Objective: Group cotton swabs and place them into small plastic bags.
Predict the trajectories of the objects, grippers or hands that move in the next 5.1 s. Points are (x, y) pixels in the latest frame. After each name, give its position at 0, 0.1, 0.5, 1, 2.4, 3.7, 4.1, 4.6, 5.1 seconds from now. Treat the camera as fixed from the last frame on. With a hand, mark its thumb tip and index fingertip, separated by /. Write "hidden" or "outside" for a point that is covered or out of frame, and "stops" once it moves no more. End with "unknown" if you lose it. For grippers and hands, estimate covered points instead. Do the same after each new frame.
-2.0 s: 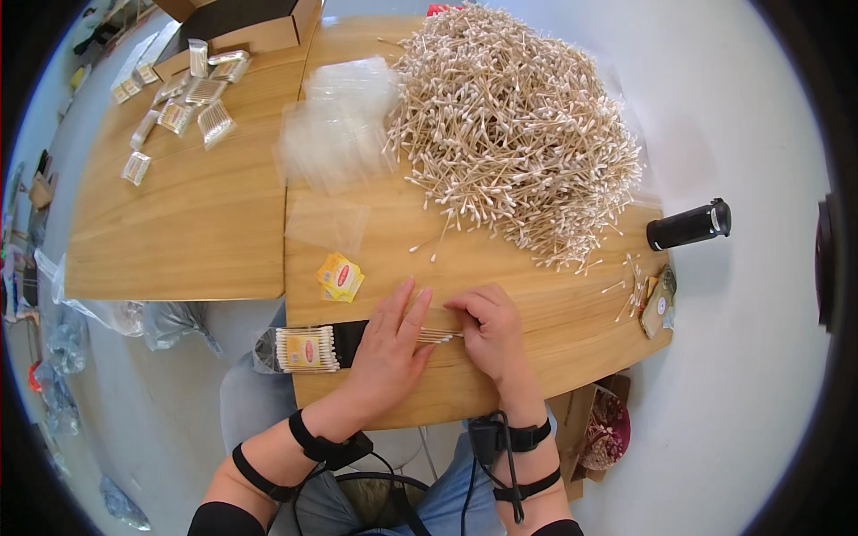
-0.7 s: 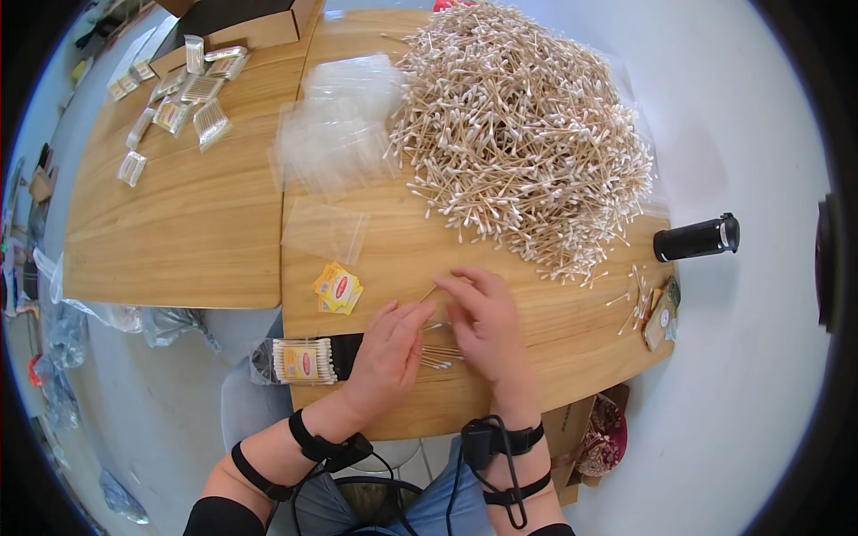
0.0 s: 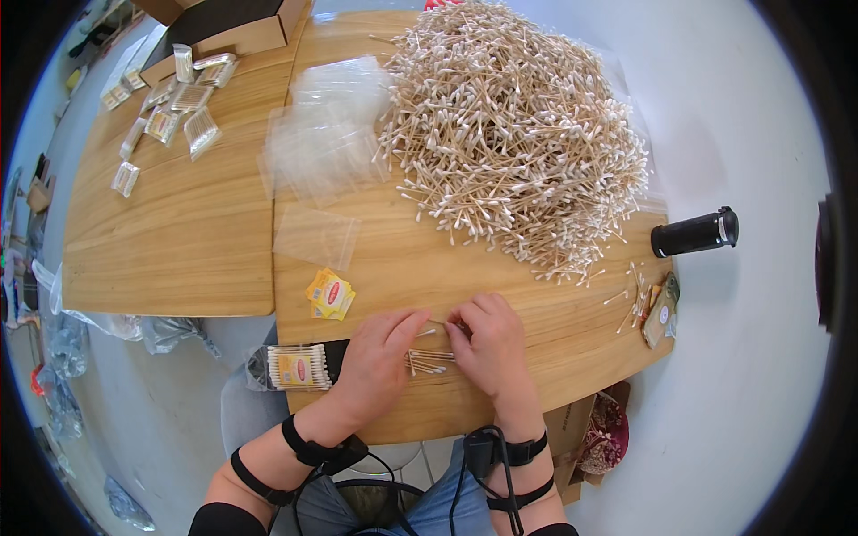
single cotton swab: hidden hidden hidden hidden hidden (404, 283) (404, 283) (423, 301) hidden
left hand: (403, 345)/(424, 312) (401, 343)/(423, 311) (413, 342)/(411, 332) (434, 354)/(425, 345) (423, 339)/(421, 326) (382, 308)/(389, 278) (395, 325)/(410, 300) (390, 319)/(403, 290) (387, 320)/(403, 300)
right hand: (453, 327)/(459, 326) (457, 326)/(461, 324) (460, 321)/(464, 319) (461, 320)/(467, 319) (462, 331)/(467, 326) (432, 312)/(425, 290) (451, 310)/(453, 289) (444, 319)/(445, 311) (467, 309)/(471, 297)

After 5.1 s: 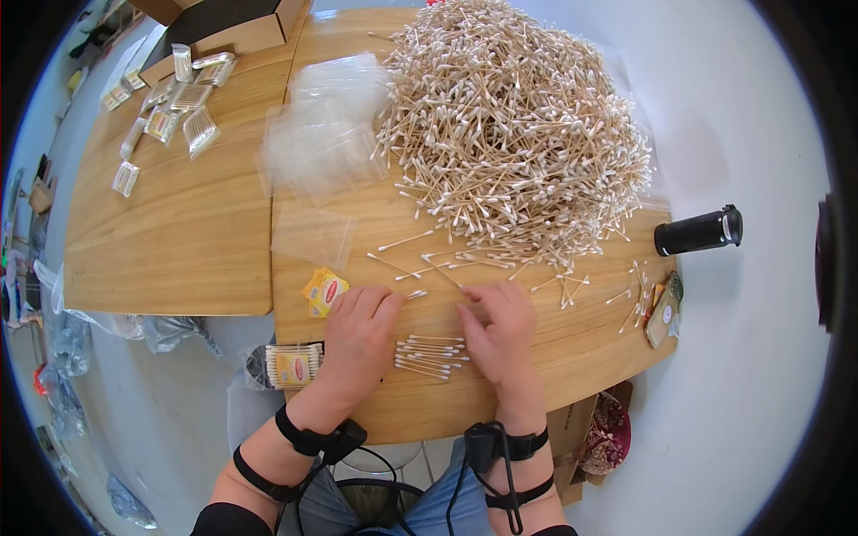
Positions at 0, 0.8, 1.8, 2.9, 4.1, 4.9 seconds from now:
small bunch of cotton swabs: (429, 356) (437, 354) (410, 356) (422, 346) stops
left hand: (384, 319)/(400, 298) (413, 334)/(428, 316) (350, 332)/(369, 299) (416, 356)/(418, 306) stops
right hand: (464, 307)/(469, 296) (482, 312)/(490, 295) (472, 331)/(450, 294) (452, 351)/(444, 361) (450, 339)/(444, 345) (473, 320)/(475, 311)

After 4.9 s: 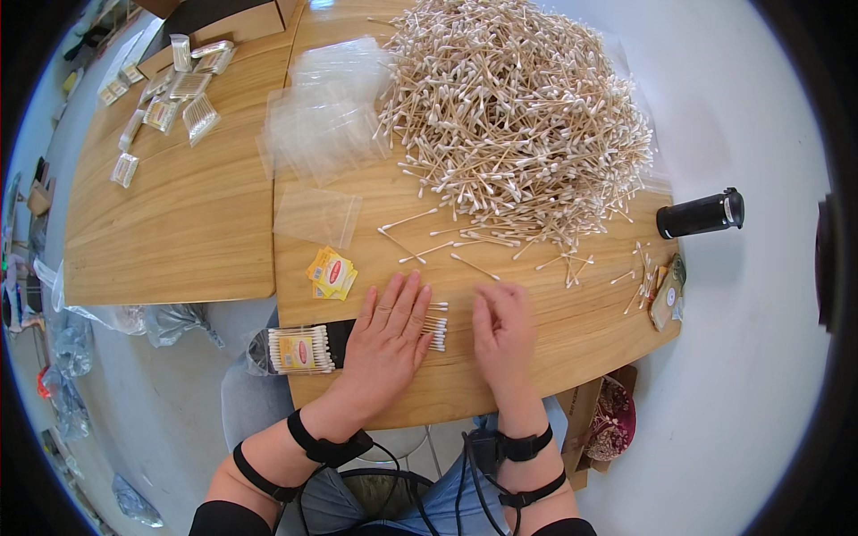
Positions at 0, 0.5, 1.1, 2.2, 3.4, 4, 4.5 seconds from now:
small bunch of cotton swabs: (433, 326) (434, 327) (432, 322) (348, 340) (344, 341) (328, 347) hidden
single cotton swab: (475, 267) (439, 303) hidden hidden hidden hidden hidden
left hand: (424, 338)/(423, 288) (424, 341)/(422, 290) (428, 336)/(426, 288) (270, 314)/(283, 319) (249, 307)/(267, 320) (264, 308)/(273, 338) (264, 308)/(267, 337)
right hand: (478, 301)/(480, 292) (456, 304)/(452, 298) (433, 346)/(447, 300) (371, 360)/(373, 310) (353, 370)/(369, 308) (321, 390)/(340, 319) (310, 388)/(331, 318)

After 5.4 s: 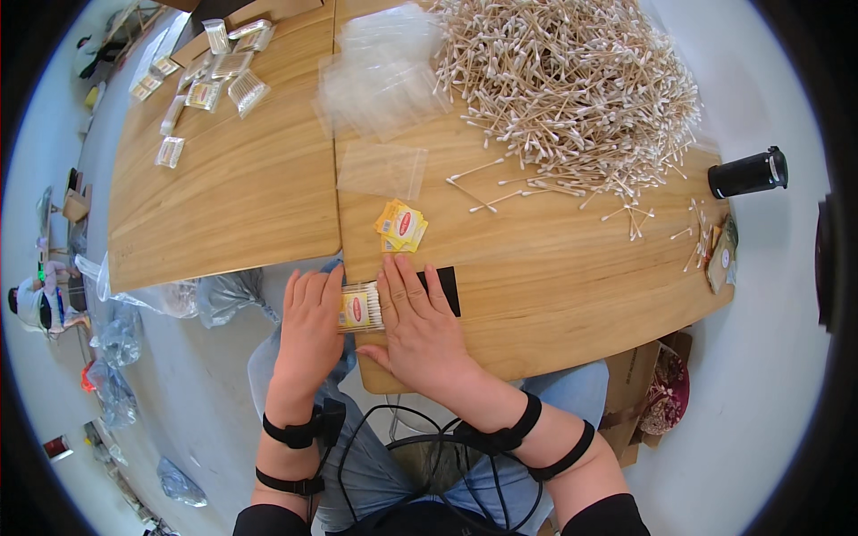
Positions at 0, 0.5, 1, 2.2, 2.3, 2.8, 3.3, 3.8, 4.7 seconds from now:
clear bag of cotton swabs with yellow label: (357, 308) (353, 309) (354, 310) (425, 306) (456, 306) (501, 278) (504, 240) (498, 243) (500, 249)
left hand: (328, 320)/(338, 271) (340, 311)/(342, 268) (340, 310)/(343, 267) (422, 327)/(452, 282) (459, 329)/(488, 298) (517, 306)/(530, 276) (493, 246)/(502, 230) (478, 237)/(495, 229) (486, 249)/(492, 240)
right hand: (361, 350)/(383, 275) (353, 356)/(364, 281) (357, 358)/(369, 290) (454, 310)/(454, 261) (477, 313)/(473, 280) (517, 282)/(525, 276) (517, 242)/(525, 235) (513, 241)/(519, 238) (501, 244)/(510, 242)

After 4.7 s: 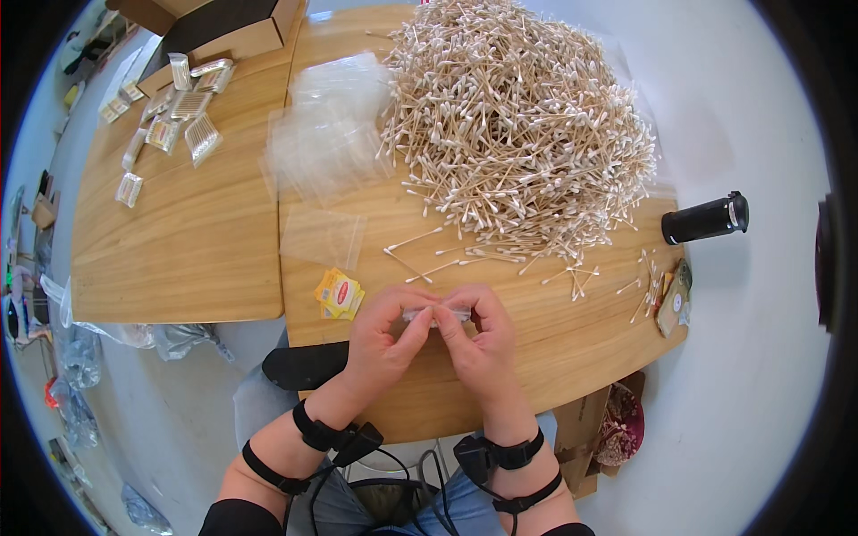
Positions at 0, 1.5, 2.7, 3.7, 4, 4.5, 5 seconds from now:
clear bag of cotton swabs with yellow label: (436, 316) (431, 324) (436, 322) (430, 322) (432, 323) (439, 345) (444, 355)
left hand: (422, 315)/(429, 306) (423, 318)/(419, 315) (423, 326)/(415, 319) (434, 338)/(437, 308) (448, 337)/(444, 303) (456, 372)/(455, 331) (456, 375)/(450, 344)
right hand: (437, 312)/(446, 310) (440, 331)/(448, 321) (446, 327)/(457, 324) (444, 325)/(449, 321) (443, 327)/(451, 324) (437, 341)/(456, 342) (454, 320)/(461, 328)

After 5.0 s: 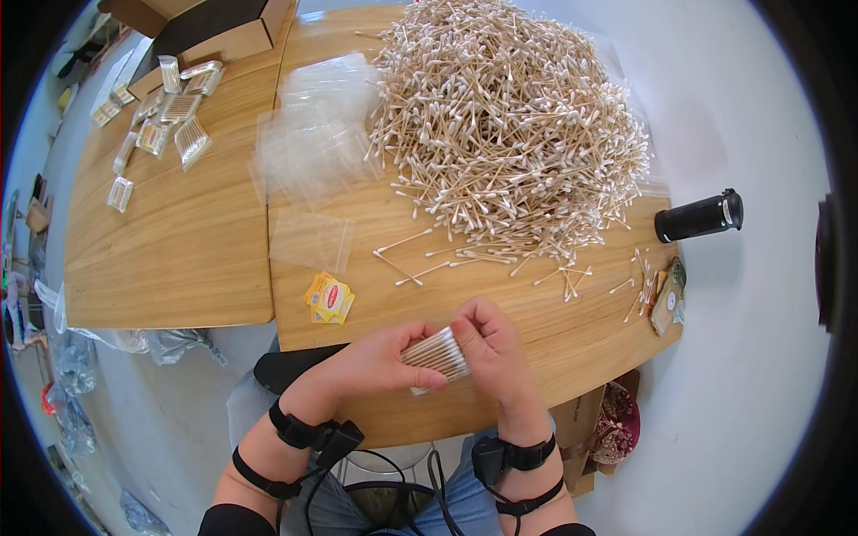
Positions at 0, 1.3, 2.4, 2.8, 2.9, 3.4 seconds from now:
clear bag of cotton swabs with yellow label: (436, 359) (485, 328) (475, 337) (446, 345) (445, 344) (430, 331)
left hand: (447, 379)/(441, 347) (417, 311)/(421, 306) (418, 312)/(421, 309) (435, 328)/(441, 317) (436, 330)/(435, 320) (422, 313)/(416, 302)
right hand: (444, 323)/(451, 331) (509, 303)/(514, 304) (481, 305)/(474, 309) (489, 310)/(470, 318) (490, 307)/(471, 312) (468, 301)/(467, 311)

